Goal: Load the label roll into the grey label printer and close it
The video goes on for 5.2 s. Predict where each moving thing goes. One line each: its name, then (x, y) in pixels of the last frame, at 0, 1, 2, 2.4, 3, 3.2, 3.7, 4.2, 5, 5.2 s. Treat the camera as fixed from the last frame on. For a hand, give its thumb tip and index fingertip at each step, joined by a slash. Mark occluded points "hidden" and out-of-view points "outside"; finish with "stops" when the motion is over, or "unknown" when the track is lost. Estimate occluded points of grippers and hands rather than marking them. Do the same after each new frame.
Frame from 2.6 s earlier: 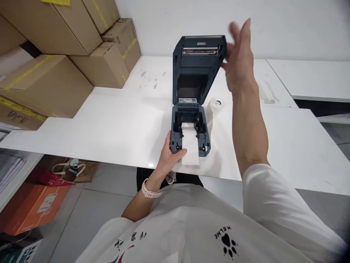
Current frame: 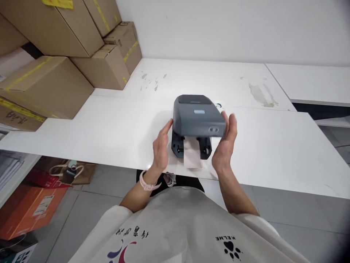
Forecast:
grey label printer with hinged lid: (197, 118) (196, 78) (196, 78) (196, 78) (196, 78) (196, 78) (196, 78) (197, 78) (192, 129) (192, 129)
large white label roll: (219, 106) (219, 106) (217, 107) (208, 102) (188, 123) stops
small white label roll: hidden (188, 131) (224, 124) stops
left hand: (167, 134)/(171, 120) (177, 131)/(174, 110) (177, 130)/(172, 110) (177, 130)/(172, 110) (177, 131)/(171, 111) (177, 129)/(173, 112) (180, 129)/(173, 115) (188, 153)/(169, 135) (181, 140)/(168, 127) (181, 140)/(171, 127)
right hand: (222, 140)/(232, 113) (188, 132)/(180, 129) (214, 115)/(213, 102) (205, 111)/(198, 101) (183, 132)/(179, 120) (185, 151)/(178, 137) (184, 157)/(178, 143) (245, 35)/(217, 38) (207, 150)/(200, 134) (208, 150)/(200, 134)

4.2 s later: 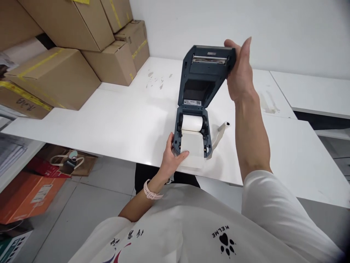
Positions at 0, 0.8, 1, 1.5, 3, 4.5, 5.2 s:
grey label printer with hinged lid: (202, 79) (194, 127) (194, 128) (194, 127) (202, 80) stops
small white label roll: (225, 126) (225, 126) (225, 126) (225, 126) (225, 126) (225, 126) (190, 129)
left hand: (188, 149)/(172, 131) (183, 136)/(171, 124) (183, 136)/(174, 124) (188, 157)/(180, 165) (179, 127)/(177, 119) stops
right hand: (251, 41)/(224, 41) (207, 148)/(202, 132) (208, 147)/(202, 132) (203, 146)/(198, 135) (217, 71)/(232, 41) (229, 124)/(228, 111) (190, 128)/(184, 122)

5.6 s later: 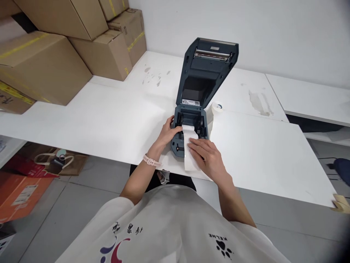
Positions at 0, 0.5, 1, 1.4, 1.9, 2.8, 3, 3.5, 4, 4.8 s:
grey label printer with hinged lid: (203, 77) (203, 77) (202, 78) (193, 129) (193, 129) (193, 129) (197, 124) (203, 79) stops
small white label roll: (189, 130) (190, 130) (190, 131) (190, 131) (190, 131) (190, 131) (190, 131) (190, 131) (188, 130) (226, 128)
left hand: (182, 127)/(177, 116) (185, 128)/(175, 116) (186, 156)/(170, 134) (180, 132)/(170, 119) (184, 141)/(174, 126) (168, 147)/(174, 154) (164, 136)/(169, 131) (184, 126)/(177, 112) (176, 129)/(174, 110) (177, 128)/(174, 110)
right hand: (191, 151)/(186, 145) (187, 160)/(184, 148) (255, 35)/(229, 40) (215, 140)/(205, 123) (208, 144)/(202, 131) (201, 151)/(198, 137) (212, 155)/(226, 130) (227, 67)/(251, 34) (185, 128)/(183, 129) (227, 126)/(228, 113)

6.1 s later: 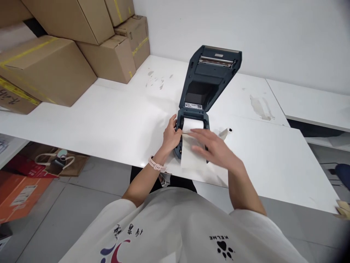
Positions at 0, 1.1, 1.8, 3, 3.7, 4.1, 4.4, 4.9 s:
grey label printer with hinged lid: (207, 83) (206, 81) (195, 132) (195, 132) (206, 115) (206, 83) stops
left hand: (179, 130)/(176, 114) (190, 151)/(175, 133) (189, 141)/(174, 126) (172, 151)/(175, 152) (175, 128)/(177, 117) (179, 131)/(178, 120) stops
right hand: (191, 145)/(185, 133) (254, 52)/(238, 45) (211, 148)/(205, 135) (199, 148)/(196, 141) (232, 137)/(238, 110) (234, 63)/(248, 36) (221, 86)/(229, 65) (196, 135)/(187, 117)

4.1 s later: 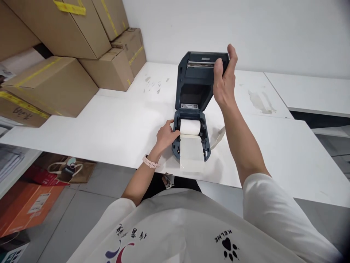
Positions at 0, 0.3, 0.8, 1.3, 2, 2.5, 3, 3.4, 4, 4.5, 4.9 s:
grey label printer with hinged lid: (198, 84) (197, 83) (197, 83) (197, 83) (197, 83) (197, 83) (197, 83) (197, 83) (198, 116) (192, 131) (192, 131)
large white label roll: (190, 127) (190, 127) (191, 126) (222, 107) (217, 110) stops
small white label roll: (224, 130) (224, 130) (224, 130) (224, 130) (224, 117) (187, 132) stops
left hand: (177, 132)/(175, 122) (176, 131)/(176, 123) (175, 131)/(176, 124) (176, 131)/(176, 124) (176, 131)/(176, 124) (177, 131)/(176, 122) (183, 129)/(179, 116) (190, 145)/(173, 124) (174, 137)/(165, 125) (188, 140)/(175, 124) (187, 161)/(186, 175)
right hand: (219, 63)/(230, 37) (208, 86)/(214, 66) (192, 135)/(183, 118) (216, 113)/(220, 100) (217, 127)/(209, 117) (188, 135)/(183, 132) (191, 152)/(184, 146) (205, 139)/(201, 133) (241, 113)/(209, 105) (206, 142)/(197, 133) (207, 143)/(197, 135)

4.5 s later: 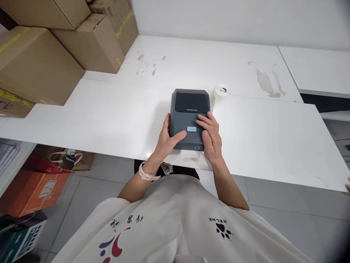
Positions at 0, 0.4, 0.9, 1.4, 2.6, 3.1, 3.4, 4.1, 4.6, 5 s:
grey label printer with hinged lid: (190, 120) (190, 119) (189, 119) (198, 99) (198, 59) stops
large white label roll: (220, 94) (220, 94) (220, 94) (220, 94) (220, 94) (220, 94) (221, 90) (185, 111) stops
small white label roll: (186, 122) (186, 122) (186, 122) (186, 122) (225, 120) (225, 112) stops
left hand: (186, 129)/(171, 111) (184, 152)/(183, 166) (164, 142)/(170, 152) (166, 118)/(169, 104) (176, 117)/(168, 99) (176, 116)/(168, 100) (176, 117)/(167, 99) (174, 118)/(167, 99) (174, 117)/(168, 99) (175, 115)/(170, 100)
right hand: (205, 132)/(195, 121) (206, 132)/(196, 124) (193, 139)/(189, 129) (224, 119)/(240, 81) (222, 125)/(213, 112) (230, 109)/(233, 92) (215, 98)/(217, 85) (185, 122)/(180, 109) (181, 129)/(176, 116) (181, 147)/(176, 134)

